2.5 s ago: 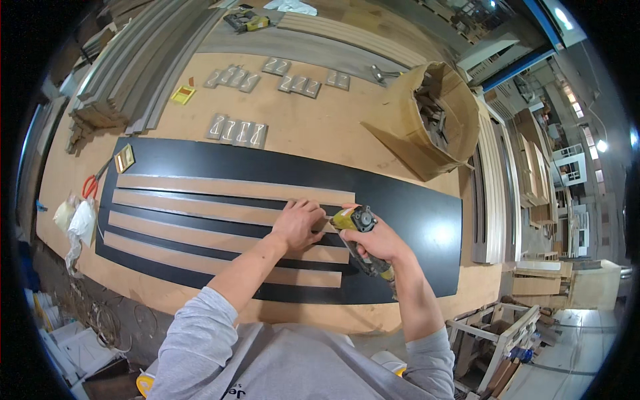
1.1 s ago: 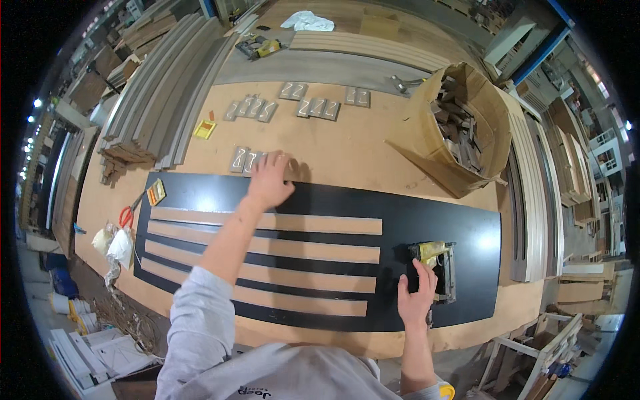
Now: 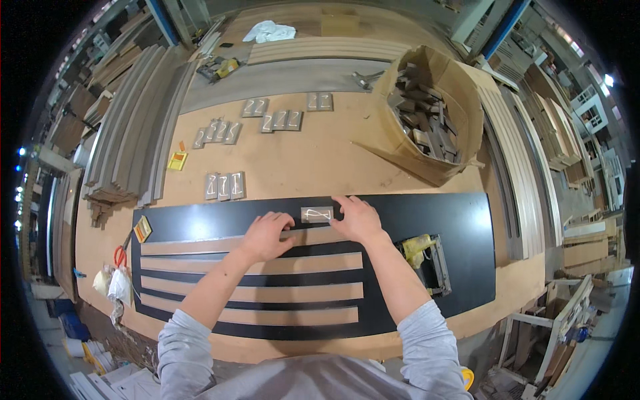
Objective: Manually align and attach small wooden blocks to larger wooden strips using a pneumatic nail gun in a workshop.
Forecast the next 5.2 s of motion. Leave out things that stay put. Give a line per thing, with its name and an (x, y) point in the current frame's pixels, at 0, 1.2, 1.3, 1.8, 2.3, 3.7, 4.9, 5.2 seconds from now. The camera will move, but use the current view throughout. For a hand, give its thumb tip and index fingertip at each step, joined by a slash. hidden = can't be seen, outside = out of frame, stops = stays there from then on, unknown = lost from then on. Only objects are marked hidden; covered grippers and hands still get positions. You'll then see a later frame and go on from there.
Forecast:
yellow pneumatic nail gun: (425, 262) (425, 262) (425, 262) (425, 262) (425, 262) (423, 262) (386, 236) (387, 237)
small wooden block with glue: (317, 214) (359, 228) (356, 229) (358, 231) hidden hidden hidden hidden
left hand: (291, 241)/(290, 226) (326, 240)/(328, 219) (327, 241)/(329, 220) (331, 243)/(333, 222) (327, 242)/(329, 222) (329, 242)/(330, 220) (338, 238)/(337, 220) (339, 238)/(337, 221)
right hand: (335, 221)/(335, 199) (361, 236)/(360, 217) (352, 241)/(350, 219) (353, 242)/(353, 224) (353, 240)/(352, 222) (399, 267)/(417, 251) (365, 228)/(366, 210) (366, 229)/(368, 209)

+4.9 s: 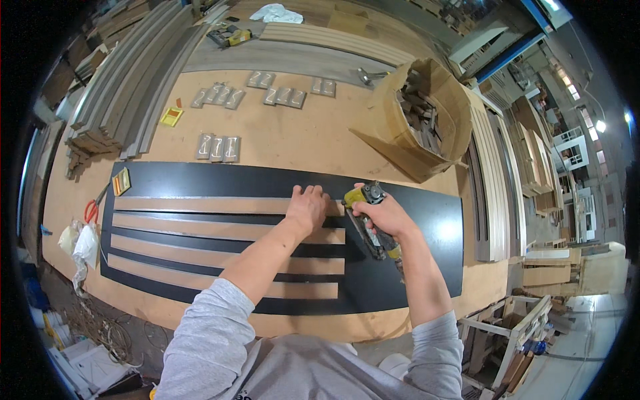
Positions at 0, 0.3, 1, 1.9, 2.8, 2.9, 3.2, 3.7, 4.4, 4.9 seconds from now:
yellow pneumatic nail gun: (369, 220) (370, 221) (371, 223) (351, 220) (402, 244) (406, 253) stops
long wooden strip: (228, 205) (228, 206) (226, 205) (217, 205) (225, 204) (225, 204) (228, 210) (221, 210) (210, 215) (211, 253)
long wooden strip: (226, 230) (226, 230) (226, 230) (226, 230) (226, 230) (226, 230) (226, 230) (226, 230) (216, 227) (218, 263)
long wooden strip: (224, 259) (224, 259) (224, 259) (224, 259) (224, 259) (224, 259) (224, 259) (224, 259) (224, 259) (215, 277)
long wooden strip: (218, 284) (218, 284) (218, 284) (218, 284) (218, 284) (218, 284) (218, 284) (218, 276) (204, 266) (203, 292)
left hand: (320, 217)/(321, 201) (321, 217)/(322, 202) (318, 218)/(320, 199) (317, 220)/(315, 203) (276, 219)/(278, 199) (276, 218)/(278, 198) (281, 231)/(281, 203) (265, 293)/(259, 257) (216, 282)/(215, 278) (230, 296)/(237, 291)
right hand: (355, 207)/(355, 192) (356, 208)/(356, 192) (354, 210)/(355, 190) (330, 212)/(330, 194) (382, 248)/(401, 227) (379, 258)/(394, 242) (344, 289)/(365, 273) (346, 285)/(364, 269) (229, 232)/(237, 202) (238, 284)/(244, 270)

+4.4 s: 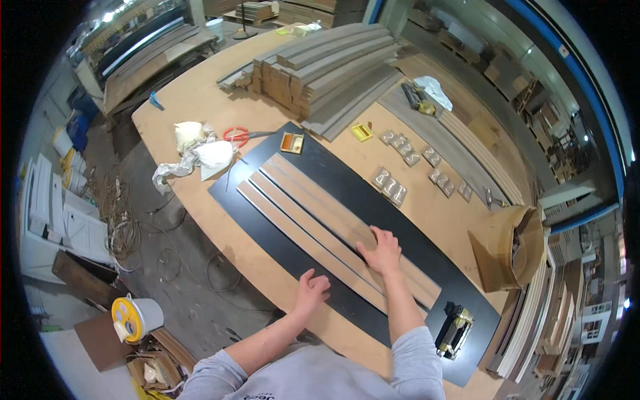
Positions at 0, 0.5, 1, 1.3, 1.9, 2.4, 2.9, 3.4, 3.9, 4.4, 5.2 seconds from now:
long wooden strip: (352, 226) (337, 253) (355, 276) (480, 283) (437, 318) (374, 297) (357, 312) (342, 294) (341, 285) (330, 278) (333, 269)
long wooden strip: (342, 236) (326, 263) (344, 279) (466, 285) (438, 306) (377, 289) (368, 290) (355, 279) (347, 271) (335, 265) (344, 259)
long wooden strip: (330, 247) (315, 271) (334, 287) (445, 271) (428, 292) (373, 278) (366, 278) (360, 266) (352, 256) (342, 252) (352, 248)
long wooden strip: (318, 258) (303, 276) (324, 278) (433, 249) (442, 279) (385, 269) (376, 253) (376, 253) (363, 240) (352, 238) (362, 238)
left hand: (325, 277)/(315, 272) (324, 293)/(326, 292) (347, 301)/(348, 296) (443, 280)/(443, 259) (414, 284)/(415, 279) (363, 271)/(364, 261) (351, 299)/(371, 279) (335, 283)/(354, 273) (305, 287)/(322, 271) (297, 276)/(307, 270) (315, 258)/(322, 236)
right hand: (357, 247)/(374, 231) (344, 289)/(346, 281) (350, 310)/(348, 296) (444, 297)/(455, 276) (396, 285)/(405, 283) (364, 280)/(350, 282) (347, 302)/(317, 309) (319, 286)/(300, 293) (382, 266)/(398, 253) (379, 269)/(398, 256) (378, 274)/(401, 262)

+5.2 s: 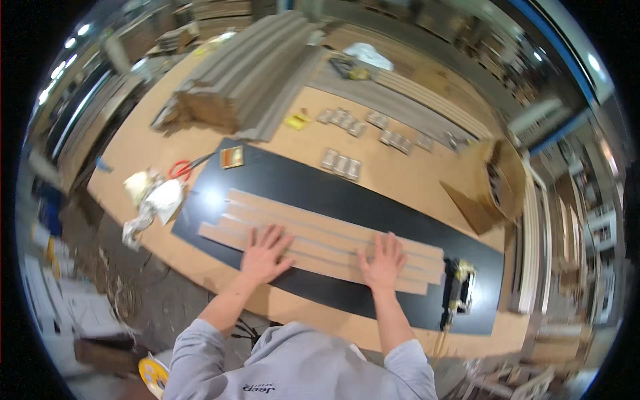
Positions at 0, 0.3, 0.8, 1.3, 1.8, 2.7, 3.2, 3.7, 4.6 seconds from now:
long wooden strip: (312, 265) (295, 263) (300, 263) (294, 269) (293, 277) stops
long wooden strip: (320, 252) (304, 252) (304, 249) (298, 255) (296, 265) stops
long wooden strip: (325, 238) (307, 238) (308, 236) (303, 242) (302, 252) stops
long wooden strip: (330, 225) (315, 224) (320, 226) (318, 231) (311, 237) (311, 237) (311, 237) (317, 221) (334, 230)
small wooden block with glue: (354, 170) (354, 170) (354, 170) (354, 170) (354, 170) (403, 218) (432, 252) (428, 258) (422, 258)
left hand: (291, 261)/(289, 237) (245, 237)/(242, 214) (303, 254)/(302, 229) (323, 255)/(322, 229) (323, 262)/(321, 237) (324, 265)/(322, 241) (355, 262)/(360, 244) (375, 246)/(382, 228) (384, 257)/(391, 240)
right hand: (360, 255)/(379, 235) (334, 253)/(353, 234) (397, 267)/(414, 253) (387, 281)/(400, 267) (378, 224)/(388, 211) (410, 227)/(412, 205) (418, 265)/(442, 252) (422, 271)/(434, 252) (409, 266)/(415, 253)

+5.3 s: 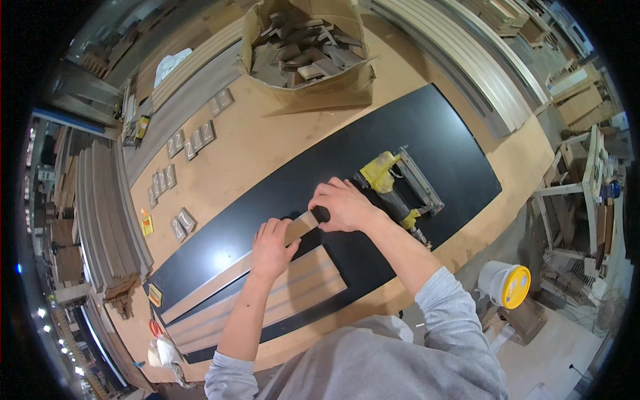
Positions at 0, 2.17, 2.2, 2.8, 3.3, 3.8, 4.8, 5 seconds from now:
yellow pneumatic nail gun: (400, 186) (406, 191) (405, 192) (339, 221) (344, 228) (345, 229) (313, 233) (318, 240)
long wooden strip: (240, 268) (234, 270) (234, 271) (233, 273) (234, 272) (234, 272) (226, 277) (224, 278)
left hand: (297, 243)/(289, 222) (306, 237)/(300, 221) (306, 237)/(300, 221) (309, 235)/(304, 222) (310, 233)/(302, 218) (310, 234)/(303, 217) (307, 238)/(295, 224) (307, 237)/(295, 224)
right hand: (324, 226)/(316, 210) (393, 189)/(388, 146) (395, 190)/(386, 148) (326, 225)/(314, 199) (328, 236)/(319, 204) (321, 234)/(320, 195) (292, 244)/(289, 207) (301, 252)/(295, 218)

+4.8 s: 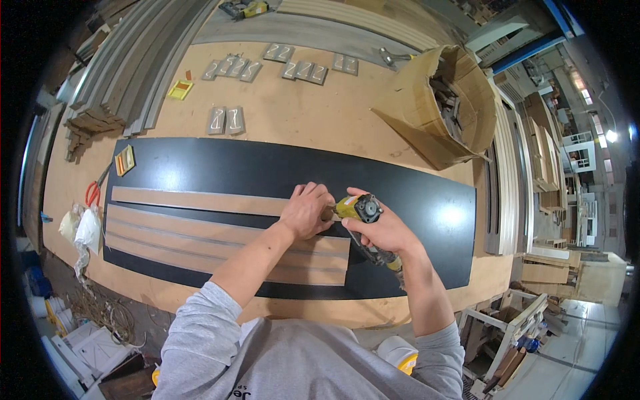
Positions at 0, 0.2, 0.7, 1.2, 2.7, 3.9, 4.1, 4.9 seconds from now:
yellow pneumatic nail gun: (366, 227) (366, 234) (381, 228) (412, 234) stops
long wooden strip: (224, 233) (224, 233) (224, 233) (224, 233) (224, 233) (224, 225) (224, 234) (233, 219)
long wooden strip: (230, 203) (228, 203) (234, 205) (267, 208) (263, 204) stops
small wooden block with glue: (235, 120) (235, 120) (235, 120) (235, 120) (260, 143) (367, 245) (364, 245) (341, 243)
left hand: (329, 223)/(331, 206) (329, 223)/(330, 206) (326, 224)/(328, 205) (343, 224)/(355, 209) (253, 162)/(238, 131) (303, 243)/(307, 222) (301, 254)/(304, 237) (308, 245)/(314, 223)
right hand: (344, 223)/(349, 192) (345, 235)/(349, 204) (362, 225)/(379, 194) (364, 264)/(375, 247) (365, 265)/(374, 252) (365, 261)/(379, 247) (363, 262)/(377, 247) (347, 252)/(350, 231)

